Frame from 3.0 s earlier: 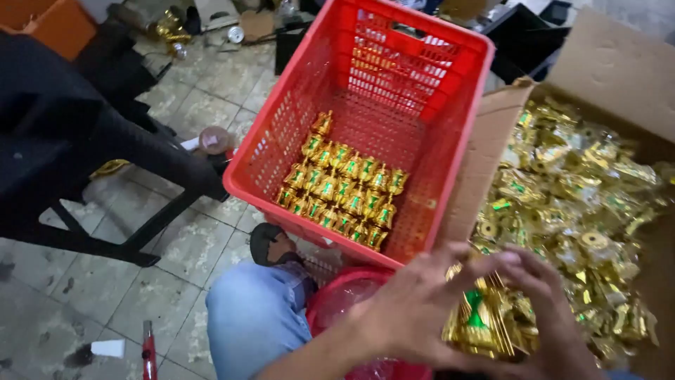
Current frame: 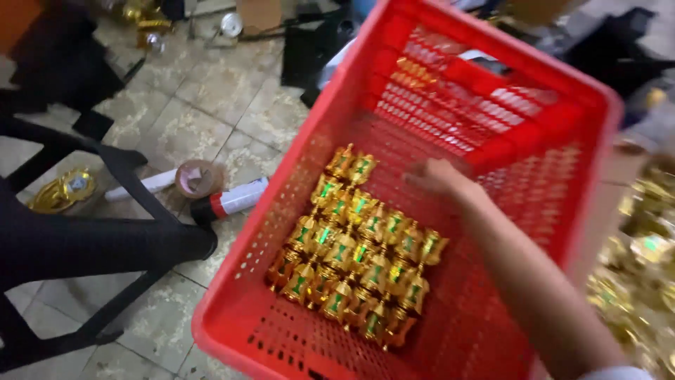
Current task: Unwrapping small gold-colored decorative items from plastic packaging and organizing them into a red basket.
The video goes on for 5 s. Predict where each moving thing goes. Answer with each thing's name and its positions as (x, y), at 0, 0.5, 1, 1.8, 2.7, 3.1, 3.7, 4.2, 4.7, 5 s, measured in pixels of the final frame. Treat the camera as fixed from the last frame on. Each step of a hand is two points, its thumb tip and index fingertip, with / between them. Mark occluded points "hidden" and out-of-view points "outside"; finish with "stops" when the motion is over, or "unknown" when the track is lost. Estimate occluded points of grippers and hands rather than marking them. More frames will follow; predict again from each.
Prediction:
right hand: (411, 183)/(411, 180) outside outside outside outside outside outside outside outside outside

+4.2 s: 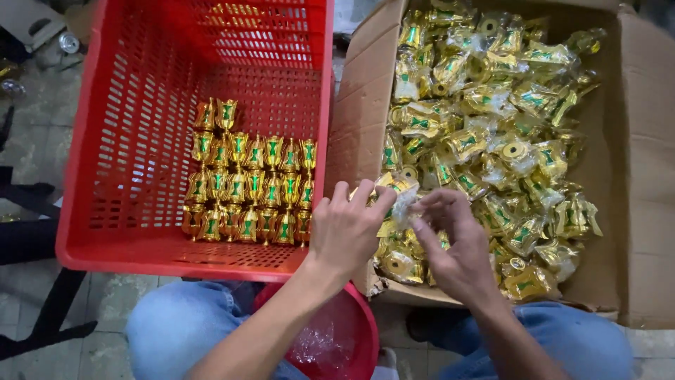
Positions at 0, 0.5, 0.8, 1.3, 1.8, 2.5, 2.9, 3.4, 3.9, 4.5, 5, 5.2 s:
gold ornament with green emblem: (392, 203) (389, 199) (393, 216) (391, 224) (388, 232) (389, 243) (385, 239) (380, 236) (398, 237) (393, 250) (385, 239) (390, 236)
clear plastic wrapper: (402, 205) (400, 203) (404, 219) (400, 223) (424, 213) (417, 238) (424, 230) (416, 227) (426, 232) (436, 250) (433, 237) (432, 237)
left hand: (360, 212)/(378, 190) (359, 206)/(377, 189) (363, 226)/(382, 201) (364, 227)/(385, 203) (381, 223)/(387, 208) (384, 210)/(374, 246) (373, 209)/(376, 238) (370, 205)/(374, 234) (395, 258)/(394, 220) (385, 276)/(393, 232) (393, 265)/(394, 227) (394, 256)/(391, 221)
right hand: (418, 223)/(421, 202) (408, 240)/(404, 219) (421, 233)/(407, 245) (394, 234)/(415, 252) (466, 212)/(454, 188) (437, 230)/(435, 218) (507, 209)/(506, 209) (441, 238)/(446, 236) (462, 235)/(473, 227) (472, 266)/(446, 265) (438, 244)/(444, 233) (443, 234)/(447, 235)

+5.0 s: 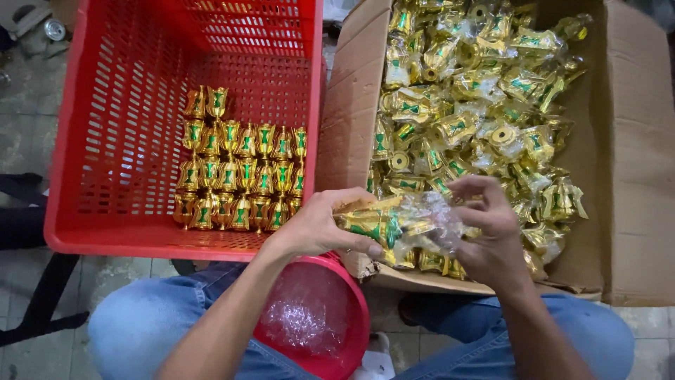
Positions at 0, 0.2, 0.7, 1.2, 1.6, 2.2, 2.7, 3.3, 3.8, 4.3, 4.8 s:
gold ornament with green emblem: (374, 225) (379, 221) (378, 233) (382, 236) (389, 245) (385, 251) (384, 253) (382, 256) (378, 254) (381, 253) (374, 248)
clear plastic wrapper: (422, 222) (420, 222) (421, 243) (427, 246) (431, 251) (430, 263) (421, 273) (418, 277) (419, 276) (424, 272) (423, 250)
left hand: (381, 251)/(383, 212) (382, 242)/(380, 207) (384, 253)/(387, 221) (383, 257)/(386, 223) (384, 267)/(394, 234) (377, 258)/(388, 242) (372, 250)/(368, 254) (370, 254)/(361, 259) (372, 256)/(376, 256) (376, 259)/(373, 256) (373, 215)/(378, 227)
right hand: (427, 229)/(434, 218) (432, 219)/(436, 220) (425, 252)/(429, 261) (413, 274)/(429, 256) (435, 288)/(429, 240) (425, 311)/(421, 270) (407, 304)/(413, 279) (404, 297)/(408, 268) (403, 290)/(411, 266) (411, 283)/(415, 263) (414, 259)/(408, 239)

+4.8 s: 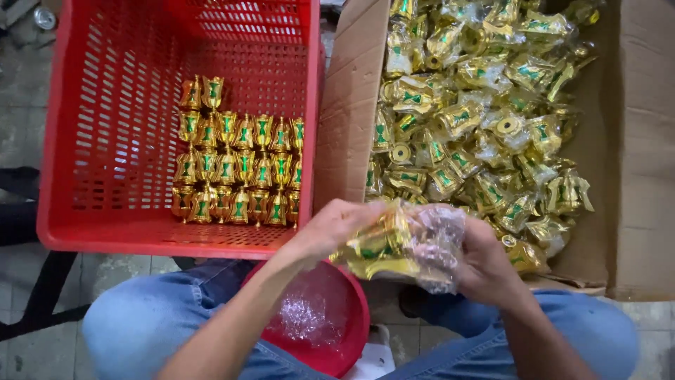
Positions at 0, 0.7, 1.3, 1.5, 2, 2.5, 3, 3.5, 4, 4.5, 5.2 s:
gold ornament with green emblem: (378, 243) (388, 229) (380, 236) (381, 238) (387, 220) (379, 203) (349, 182) (342, 185) (364, 203) (367, 207) (375, 205)
clear plastic wrapper: (427, 245) (444, 237) (439, 256) (442, 260) (451, 231) (431, 221) (391, 194) (387, 190) (399, 211) (404, 215) (415, 215)
left hand: (377, 209)/(382, 221) (399, 244)/(393, 210) (394, 263)/(391, 218) (394, 267)/(391, 212) (379, 237)/(381, 194) (348, 173)/(360, 178) (312, 145)/(320, 159) (315, 148)/(321, 156) (339, 165)/(349, 178) (337, 167)/(346, 179) (346, 165)/(353, 173)
right hand: (419, 254)/(412, 233) (435, 254)/(442, 259) (420, 271)/(429, 267) (418, 268)/(431, 268) (436, 248)/(446, 224) (428, 225)/(424, 210) (439, 235)/(424, 237) (437, 219)/(423, 217) (405, 228)/(407, 223) (414, 215)/(404, 214) (394, 236)/(417, 184)

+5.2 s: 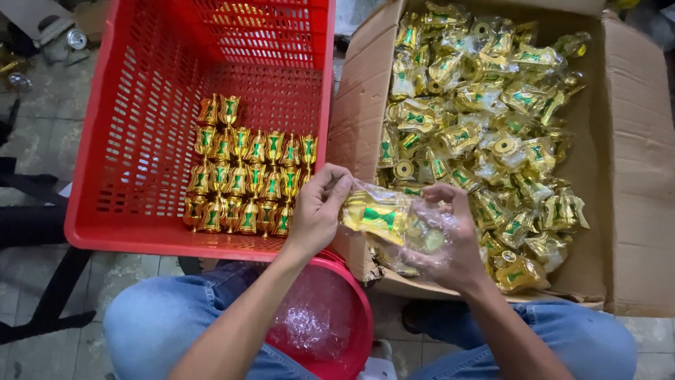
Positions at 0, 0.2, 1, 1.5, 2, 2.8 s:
gold ornament with green emblem: (377, 215) (386, 209) (407, 203) (421, 200) (473, 180) (508, 153)
clear plastic wrapper: (413, 225) (422, 224) (422, 206) (381, 193) (359, 278) (316, 315)
left hand: (350, 177)/(356, 185) (350, 171)/(353, 178) (374, 207)/(369, 159) (335, 176)/(353, 164) (319, 296)/(336, 263) (301, 293)/(311, 288)
right hand: (394, 245)/(415, 196) (397, 244)/(430, 185) (438, 221)/(437, 202) (453, 206)/(440, 217) (512, 184)/(506, 177) (520, 195)/(519, 179)

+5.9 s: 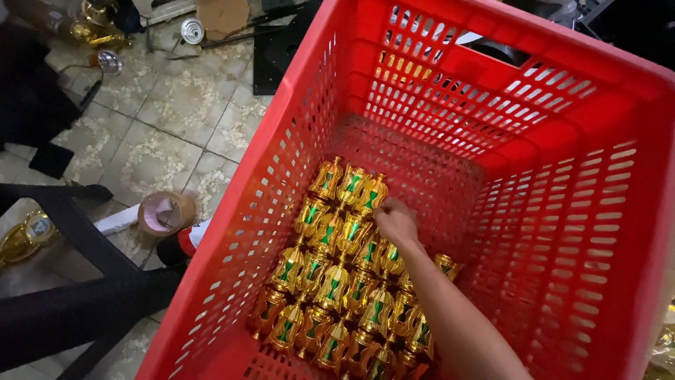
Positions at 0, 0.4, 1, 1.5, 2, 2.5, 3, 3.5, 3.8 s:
right hand: (371, 216)/(372, 215) (373, 209)/(375, 211) outside outside outside outside outside outside outside

